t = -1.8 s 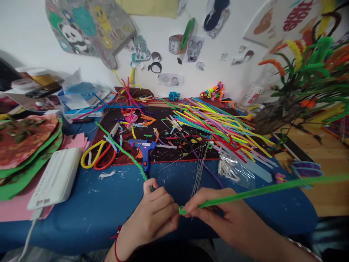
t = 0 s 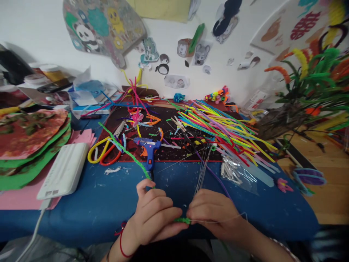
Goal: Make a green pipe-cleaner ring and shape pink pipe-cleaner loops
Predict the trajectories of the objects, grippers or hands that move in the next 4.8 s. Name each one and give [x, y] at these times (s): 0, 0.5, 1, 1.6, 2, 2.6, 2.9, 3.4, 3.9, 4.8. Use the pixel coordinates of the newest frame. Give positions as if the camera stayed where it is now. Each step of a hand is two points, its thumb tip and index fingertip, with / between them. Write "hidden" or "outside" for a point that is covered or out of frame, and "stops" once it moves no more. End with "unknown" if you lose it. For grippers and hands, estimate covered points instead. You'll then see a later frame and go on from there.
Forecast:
green pipe cleaner twisted on thin wire: [184, 220] [184, 213] [185, 213] [190, 206] [189, 210] [191, 215] [195, 219] [195, 197] [189, 203] [187, 202]
left hand: [186, 220]/[180, 212] [179, 209]/[183, 211] [184, 210]/[184, 218] [182, 210]/[187, 206] [178, 211]/[188, 206] [181, 216]/[188, 217] [184, 220]/[190, 227] [182, 198]/[190, 202] [177, 200]/[183, 208] [173, 197]/[181, 203]
right hand: [197, 221]/[188, 223] [192, 215]/[185, 216] [199, 216]/[188, 208] [197, 206]/[190, 208] [192, 214]/[191, 214] [204, 217]/[195, 214] [213, 192]/[206, 194] [213, 199]/[209, 204] [223, 216]/[216, 224] [228, 238]/[217, 245]

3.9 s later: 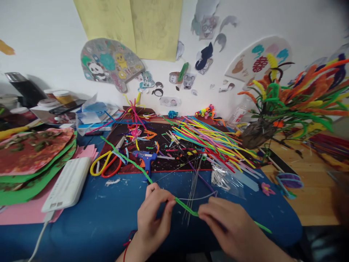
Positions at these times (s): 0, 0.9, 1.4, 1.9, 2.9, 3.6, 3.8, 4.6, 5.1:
green pipe cleaner twisted on thin wire: [179, 202] [178, 202] [183, 211] [174, 211] [179, 217] [179, 204] [181, 208] [180, 201] [180, 197]
left hand: [170, 200]/[174, 206] [167, 199]/[173, 203] [172, 211]/[180, 214] [164, 213]/[170, 214] [168, 216]/[174, 218] [170, 205]/[177, 207] [171, 208]/[178, 211] [173, 204]/[178, 200] [174, 200]/[177, 196]
right hand: [206, 211]/[202, 220] [208, 225]/[202, 235] [198, 189]/[195, 194] [210, 249]/[193, 234] [198, 219]/[189, 217] unknown

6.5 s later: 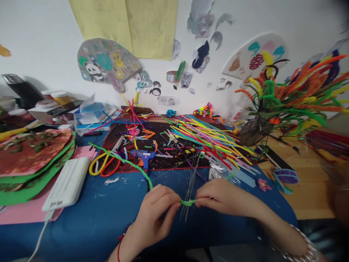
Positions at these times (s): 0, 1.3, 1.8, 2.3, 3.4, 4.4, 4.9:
green pipe cleaner twisted on thin wire: [184, 203] [184, 205] [176, 197] [174, 185] [178, 201] [185, 207] [172, 201]
left hand: [174, 203]/[181, 206] [176, 206]/[181, 209] [168, 200]/[174, 201] [168, 190]/[173, 191] [168, 202]/[176, 203] [176, 208]/[182, 212] [161, 203]/[168, 205]
right hand: [196, 201]/[199, 209] [192, 180]/[187, 184] [196, 197]/[193, 201] [192, 204]/[184, 200] [198, 192]/[192, 190] [190, 182]/[187, 185] [195, 199]/[185, 197]

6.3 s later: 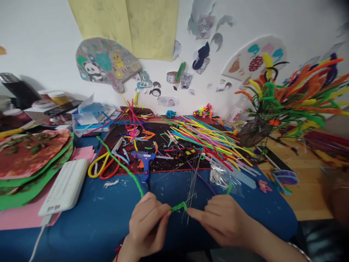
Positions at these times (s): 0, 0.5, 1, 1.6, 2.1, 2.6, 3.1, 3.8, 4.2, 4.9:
green pipe cleaner twisted on thin wire: [175, 208] [178, 207] [178, 221] [175, 209] [138, 199] [140, 191] [137, 188] [137, 191] [135, 189] [135, 189]
left hand: [165, 212]/[173, 214] [168, 210]/[177, 211] [163, 222]/[174, 225] [168, 215]/[176, 208] [183, 220]/[182, 230] [178, 225]/[179, 235] [176, 220]/[173, 233] [180, 225]/[177, 239] [173, 218]/[170, 231] [176, 222]/[173, 236]
right hand: [200, 216]/[188, 212] [199, 210]/[187, 211] [199, 215]/[186, 214] [192, 207]/[189, 217] [187, 192]/[190, 196] [192, 197]/[193, 203] [196, 214]/[198, 225] [192, 199]/[192, 209] [197, 216]/[197, 228] [195, 201]/[191, 210]

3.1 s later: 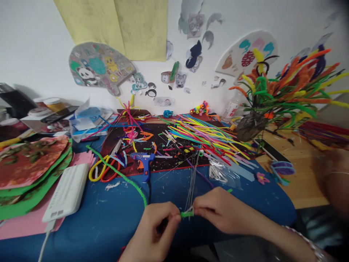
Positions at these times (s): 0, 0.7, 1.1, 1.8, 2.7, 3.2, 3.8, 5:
green pipe cleaner twisted on thin wire: [138, 188] [138, 191] [136, 189] [136, 189] [132, 193] stops
left hand: [177, 216]/[174, 229] [181, 221]/[179, 235] [174, 214]/[172, 227] [177, 218]/[175, 232] [181, 204]/[182, 213] [183, 207]/[186, 215] [183, 203]/[189, 202] [177, 211]/[191, 212]
right hand: [196, 209]/[199, 219] [191, 195]/[192, 205] [197, 211]/[198, 222] [194, 196]/[191, 206] [194, 211]/[186, 211] [200, 220]/[186, 216] [193, 215]/[188, 212] [190, 209]/[191, 220]

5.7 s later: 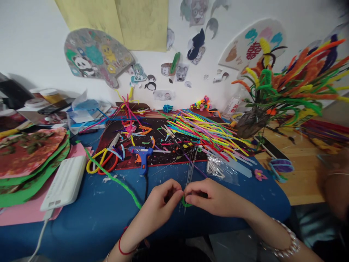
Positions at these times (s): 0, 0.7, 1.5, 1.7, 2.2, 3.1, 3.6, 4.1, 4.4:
green pipe cleaner twisted on thin wire: [127, 188] [127, 188] [129, 184] [131, 182] [130, 183] [132, 182] [133, 186] [139, 183] [137, 183]
left hand: [182, 191]/[182, 197] [181, 192]/[182, 196] [177, 188]/[180, 193] [180, 193]/[180, 203] [178, 196]/[180, 202] [177, 205]/[178, 213] [176, 202]/[179, 209] [180, 209]/[182, 218] [179, 207]/[181, 214]
right hand: [186, 200]/[186, 203] [184, 197]/[182, 199] [189, 196]/[187, 201] [186, 197]/[187, 205] [191, 195]/[187, 199] [191, 197]/[189, 201] [191, 214]/[183, 210] [187, 197]/[184, 202] [197, 203]/[192, 204]

